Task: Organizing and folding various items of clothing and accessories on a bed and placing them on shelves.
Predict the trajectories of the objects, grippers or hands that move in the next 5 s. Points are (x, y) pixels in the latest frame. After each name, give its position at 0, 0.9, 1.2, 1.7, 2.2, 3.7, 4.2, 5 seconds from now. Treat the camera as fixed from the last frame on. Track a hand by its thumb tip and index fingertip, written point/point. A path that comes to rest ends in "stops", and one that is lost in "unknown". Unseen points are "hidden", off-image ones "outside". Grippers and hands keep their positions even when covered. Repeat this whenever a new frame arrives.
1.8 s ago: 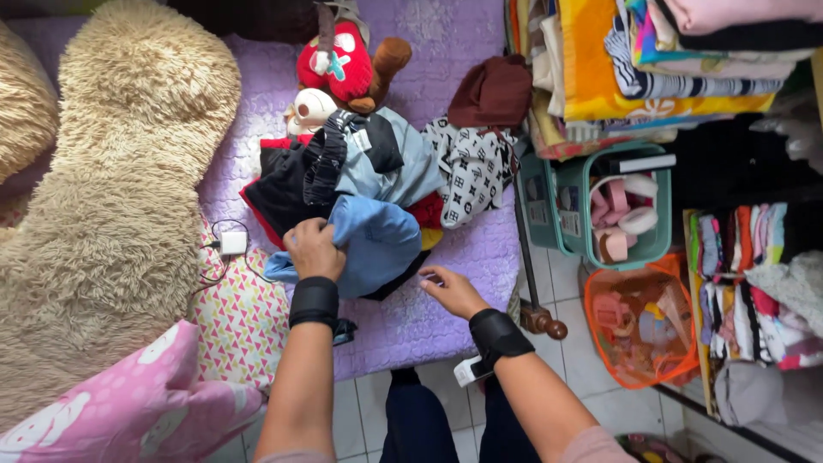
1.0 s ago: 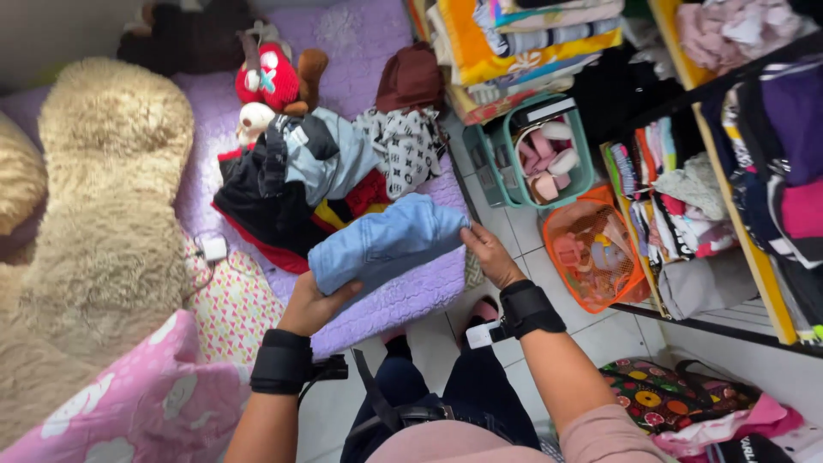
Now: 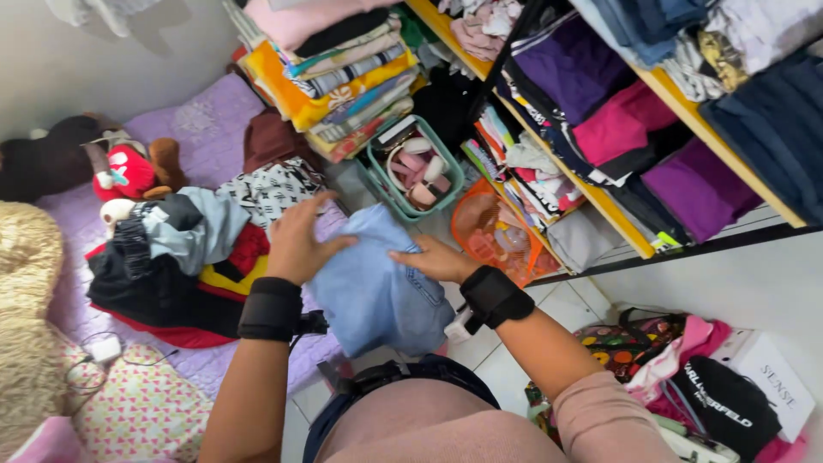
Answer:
folded light blue denim garment: (377, 283) (538, 241) (513, 267) (481, 257) (501, 232) (526, 251) (620, 207) outside
left hand: (354, 252)/(335, 219) (450, 241)/(467, 245) (448, 251)/(453, 250) (411, 236)/(435, 259) (460, 235)/(468, 211) (516, 270)/(514, 211) (574, 233)/(564, 208) (685, 47)/outside
right hand: (392, 261)/(393, 264) (630, 229)/(574, 215) (593, 245)/(556, 236) (530, 258)/(506, 241) (554, 249)/(545, 225) (537, 271)/(523, 262) (618, 235)/(601, 223) (805, 29)/outside

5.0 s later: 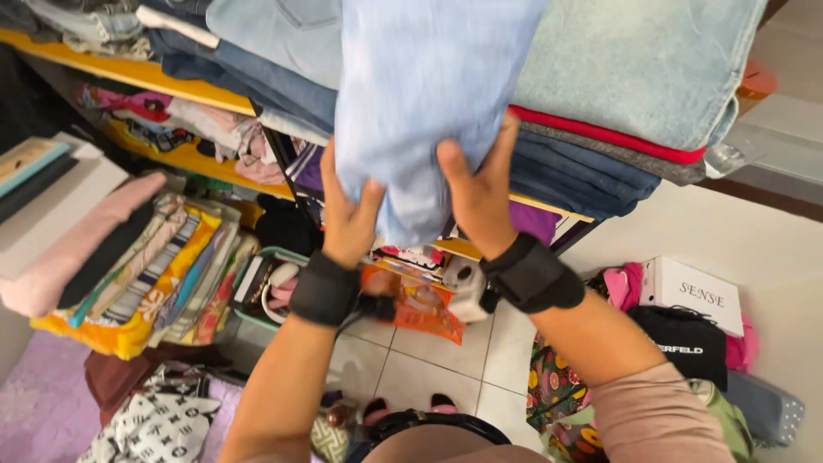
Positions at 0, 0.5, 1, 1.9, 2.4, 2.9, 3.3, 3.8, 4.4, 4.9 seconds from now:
folded light blue denim garment: (424, 103) (446, 2) outside (393, 56) hidden hidden hidden hidden hidden hidden
black printed pants with pale blue-grey inside: outside outside outside outside outside outside outside outside outside (274, 444)
left hand: (380, 181)/(339, 139) (419, 39)/(400, 21) (442, 47)/outside (402, 155)/(377, 94) (313, 457)/(283, 445) outside outside outside outside outside/(240, 456)
right hand: (442, 156)/(476, 110) (474, 14)/outside (453, 29)/(445, 5) (419, 219)/(411, 218) (335, 367)/(316, 342) outside/(228, 455) outside outside outside (381, 339)/(370, 326)

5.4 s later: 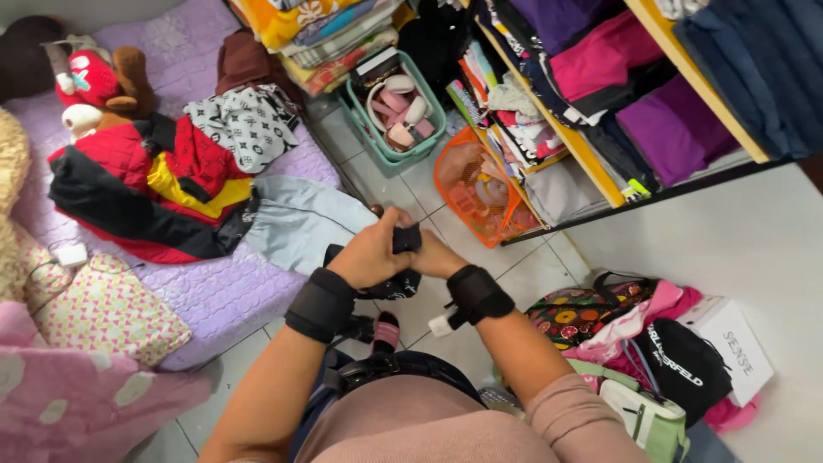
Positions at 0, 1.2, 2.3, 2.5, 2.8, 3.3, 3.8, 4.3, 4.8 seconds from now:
black printed pants with pale blue-grey inside: (341, 238) (377, 263) (347, 278) (333, 294) (302, 310) (198, 407) (205, 408) (215, 387) (201, 404)
left hand: (404, 254)/(403, 223) (369, 268)/(354, 235) (316, 304)/(303, 281) (292, 302)/(289, 283) (280, 344)/(262, 321) (170, 439)/(146, 419) (174, 442)/(143, 420) (177, 432)/(150, 413) (164, 451)/(143, 407)
right hand: (394, 256)/(391, 239) (401, 254)/(397, 234) (372, 271)/(361, 254) (355, 288)/(336, 266) (318, 296)/(311, 284) (223, 382)/(219, 367) (222, 383)/(221, 368) (233, 360)/(236, 347) (216, 375)/(212, 357)

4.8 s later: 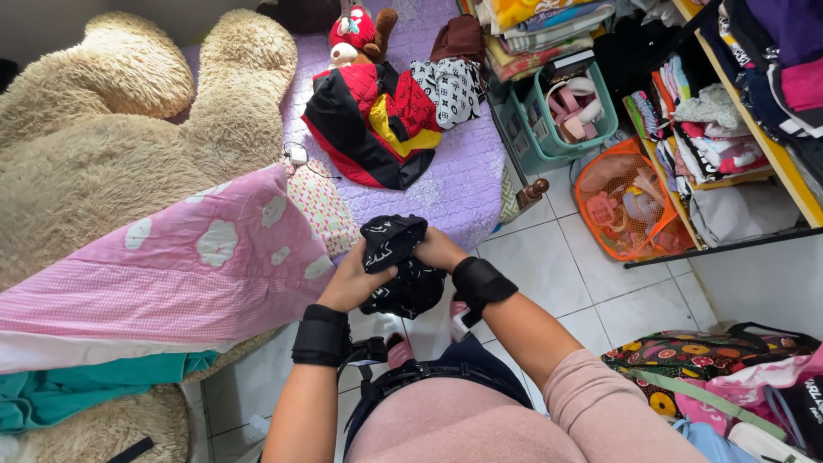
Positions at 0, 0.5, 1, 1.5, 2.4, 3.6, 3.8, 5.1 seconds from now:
black printed pants with pale blue-grey inside: (399, 264) (393, 254) (413, 242) (388, 253) (390, 255) (404, 283) (396, 280) (405, 287)
left hand: (391, 273)/(380, 238) (379, 249)/(357, 204) (398, 263)/(393, 247) (233, 289)/(221, 286) (305, 242)/(303, 239) (388, 280)/(379, 263) (366, 258)/(363, 241) (397, 288)/(387, 266)
right hand: (406, 251)/(403, 239) (413, 275)/(398, 266) (411, 238)/(397, 234) (495, 209)/(489, 209) (488, 259)/(477, 245) (422, 234)/(414, 236) (413, 288)/(400, 258) (421, 273)/(411, 260)

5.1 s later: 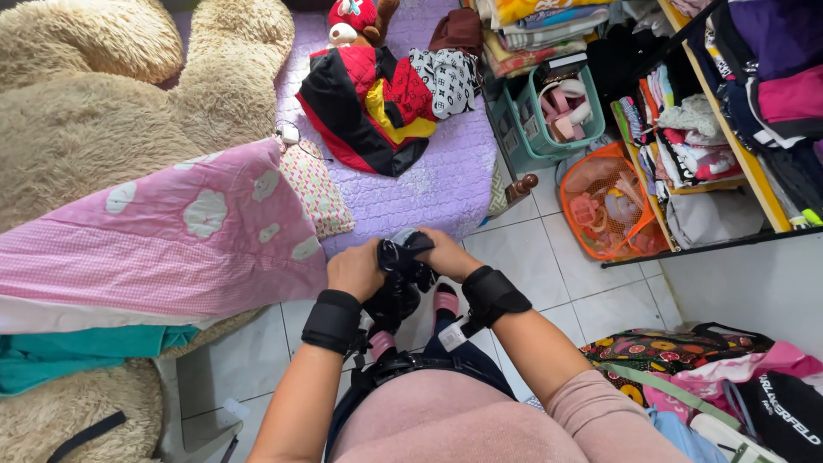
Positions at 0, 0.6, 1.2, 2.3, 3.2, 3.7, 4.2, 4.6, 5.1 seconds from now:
black printed pants with pale blue-grey inside: (399, 273) (399, 270) (393, 273) (399, 259) (402, 267) (422, 236) (416, 247) (432, 244) (426, 249)
left hand: (391, 272)/(382, 250) (382, 263)/(377, 243) (363, 258)/(366, 242) (370, 251)/(369, 234) (371, 254)/(374, 237) (387, 242)/(388, 228) (389, 237)/(375, 232) (413, 243)/(412, 228) (405, 234)/(402, 229)
right hand: (415, 259)/(406, 247) (409, 258)/(402, 246) (400, 264)/(394, 252) (401, 264)/(397, 257) (412, 283)/(394, 259) (432, 252)/(417, 235) (418, 258)/(405, 235) (434, 237)/(418, 228) (429, 249)/(419, 238)

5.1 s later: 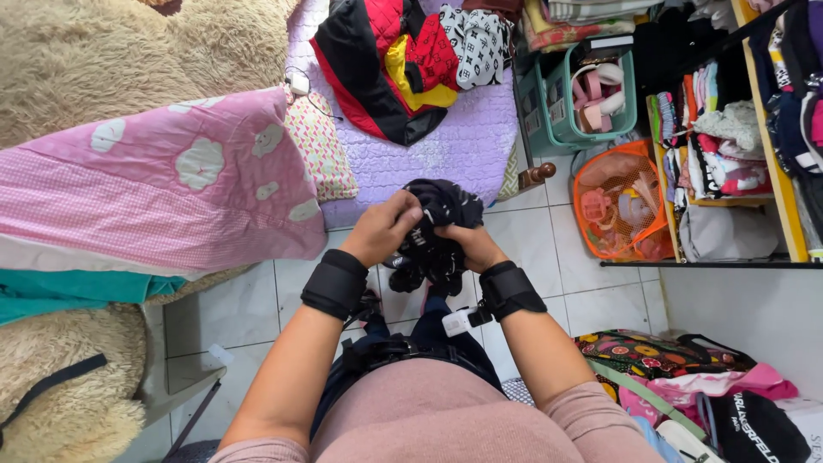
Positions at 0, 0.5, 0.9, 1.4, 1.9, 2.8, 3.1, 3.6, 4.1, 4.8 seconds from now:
black printed pants with pale blue-grey inside: (435, 231) (441, 217) (426, 226) (452, 229) (533, 241) (591, 229) (583, 236) (590, 245) (592, 236) (597, 232)
left hand: (416, 213)/(413, 207) (409, 231)/(409, 189) (395, 230)/(393, 214) (402, 211)/(393, 201) (514, 230)/(510, 213) (547, 210)/(563, 197) (570, 222)/(549, 214) (580, 215)/(573, 207) (569, 230)/(572, 212) (564, 235)/(584, 225)
right hand: (437, 231)/(429, 218) (452, 227)/(439, 207) (434, 250)/(417, 231) (469, 237)/(461, 212) (551, 236)/(536, 214) (600, 246)/(579, 212) (574, 226)/(566, 205) (594, 233)/(572, 211) (590, 220)/(576, 204) (606, 220)/(588, 206)

